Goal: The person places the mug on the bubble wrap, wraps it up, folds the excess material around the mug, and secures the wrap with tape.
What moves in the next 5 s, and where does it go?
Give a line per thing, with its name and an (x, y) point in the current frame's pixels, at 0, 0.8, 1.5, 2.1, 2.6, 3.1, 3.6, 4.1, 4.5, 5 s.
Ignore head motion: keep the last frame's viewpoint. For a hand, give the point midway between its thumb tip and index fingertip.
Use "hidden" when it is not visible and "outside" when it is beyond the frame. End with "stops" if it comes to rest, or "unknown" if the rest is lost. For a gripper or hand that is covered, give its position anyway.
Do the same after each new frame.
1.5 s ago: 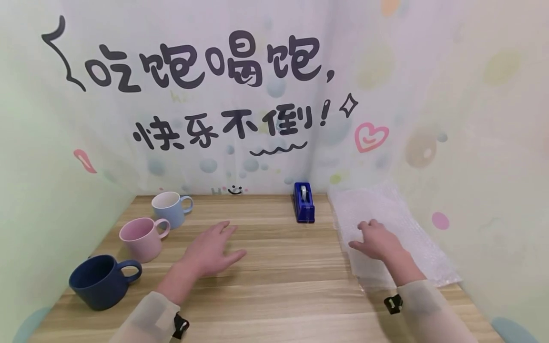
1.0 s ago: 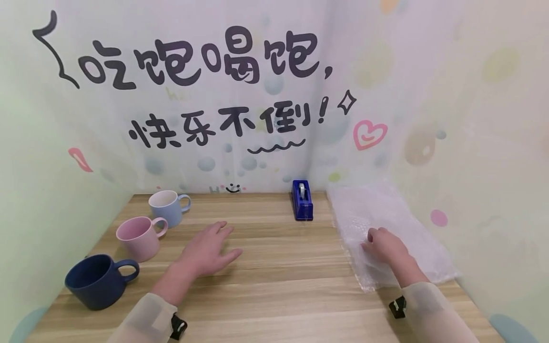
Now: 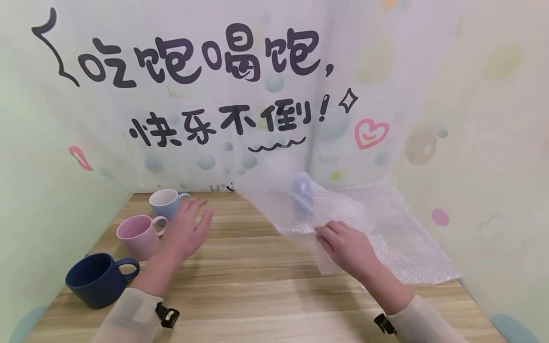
dark blue mug: (96, 280) (96, 280) (96, 280) (96, 280) (101, 277) (147, 243) (250, 226) (269, 233) stops
bubble wrap sheet: (309, 212) (266, 263) stops
left hand: (210, 205) (229, 264) (218, 245) (101, 246) (103, 271) (152, 234) (251, 219) (269, 226) (261, 216) (251, 230)
right hand: (316, 234) (304, 261) stops

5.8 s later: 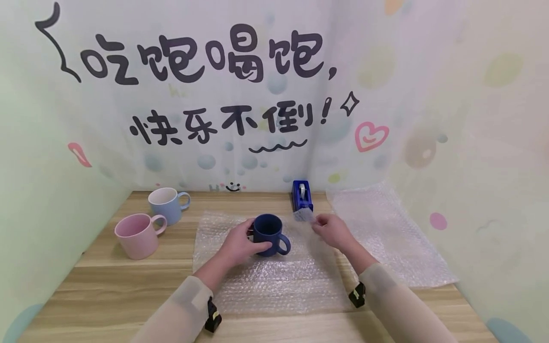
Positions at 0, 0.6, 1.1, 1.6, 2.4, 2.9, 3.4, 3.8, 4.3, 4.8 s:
bubble wrap sheet: (266, 265) (265, 266) (262, 267) (260, 267) (271, 266) (274, 269) (274, 269) (283, 262) (281, 256) (275, 242)
left hand: (267, 232) (268, 231) (227, 215) (213, 221) (262, 231) (267, 237) (268, 239) (266, 240) (267, 237) (261, 231)
right hand: (312, 226) (277, 227) stops

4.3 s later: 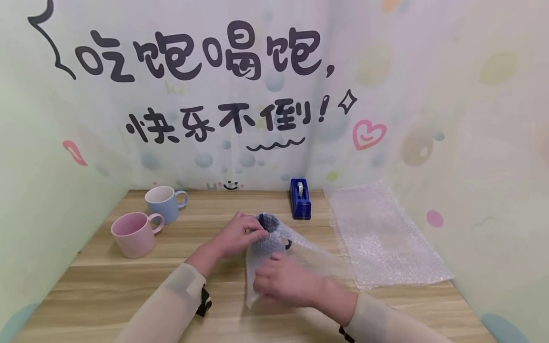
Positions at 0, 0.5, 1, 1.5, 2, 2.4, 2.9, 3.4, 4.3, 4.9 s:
bubble wrap sheet: (279, 254) (273, 241) (272, 240) (270, 241) (271, 240) (275, 241) (268, 248) (269, 249) (268, 232) (265, 232)
left hand: (265, 236) (259, 230) (258, 219) (261, 229) (264, 236) (264, 235) (257, 225) (266, 228) (260, 229) (257, 210)
right hand: (259, 289) (263, 218) (269, 227) (268, 237) (267, 238) (278, 228) (272, 233) (274, 264) (271, 223) (268, 221)

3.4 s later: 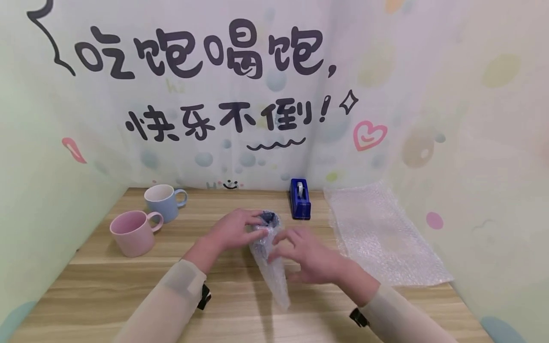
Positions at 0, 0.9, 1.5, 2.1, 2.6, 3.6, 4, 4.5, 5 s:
bubble wrap sheet: (269, 250) (268, 232) (265, 232) (266, 237) stops
left hand: (266, 228) (260, 229) (257, 210) (264, 225) (266, 228) stops
right hand: (274, 264) (271, 223) (268, 221) (267, 230) (266, 231) (303, 201) (305, 207) (303, 204) (308, 205)

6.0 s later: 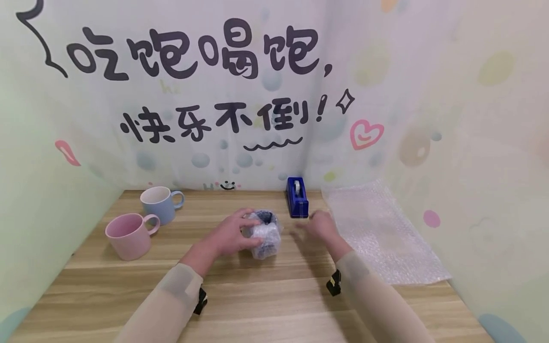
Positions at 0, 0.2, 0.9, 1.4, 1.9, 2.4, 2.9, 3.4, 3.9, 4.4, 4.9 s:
strip of clear tape: hidden hidden hidden hidden hidden hidden hidden hidden (294, 203) (284, 202) (263, 212)
right hand: (300, 221) (301, 207) (299, 213) (298, 217) (299, 218) (299, 208) (299, 209) (299, 211) (292, 205) (285, 196) (264, 203)

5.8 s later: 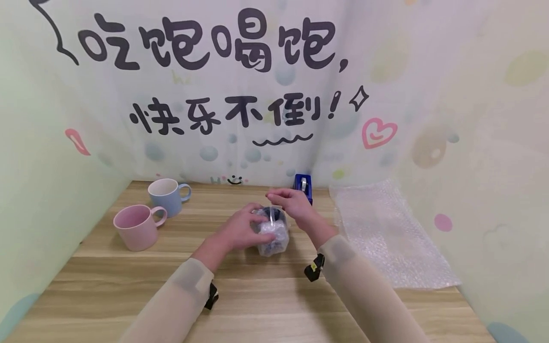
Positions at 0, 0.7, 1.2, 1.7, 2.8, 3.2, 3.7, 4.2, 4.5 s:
dark blue mug: (272, 232) (272, 232) (272, 232) (272, 231) (272, 226) (271, 203) (277, 188) stops
bubble wrap sheet: (273, 233) (273, 234) (272, 234) (272, 233) (272, 227) (271, 204) (277, 189) stops
left hand: (271, 228) (271, 229) (271, 228) (268, 219) (258, 220) (259, 199) (263, 191) (263, 191) (259, 201)
right hand: (267, 196) (269, 202) (266, 208) (276, 201) (287, 225) (287, 201) (289, 190) (296, 192) (316, 202)

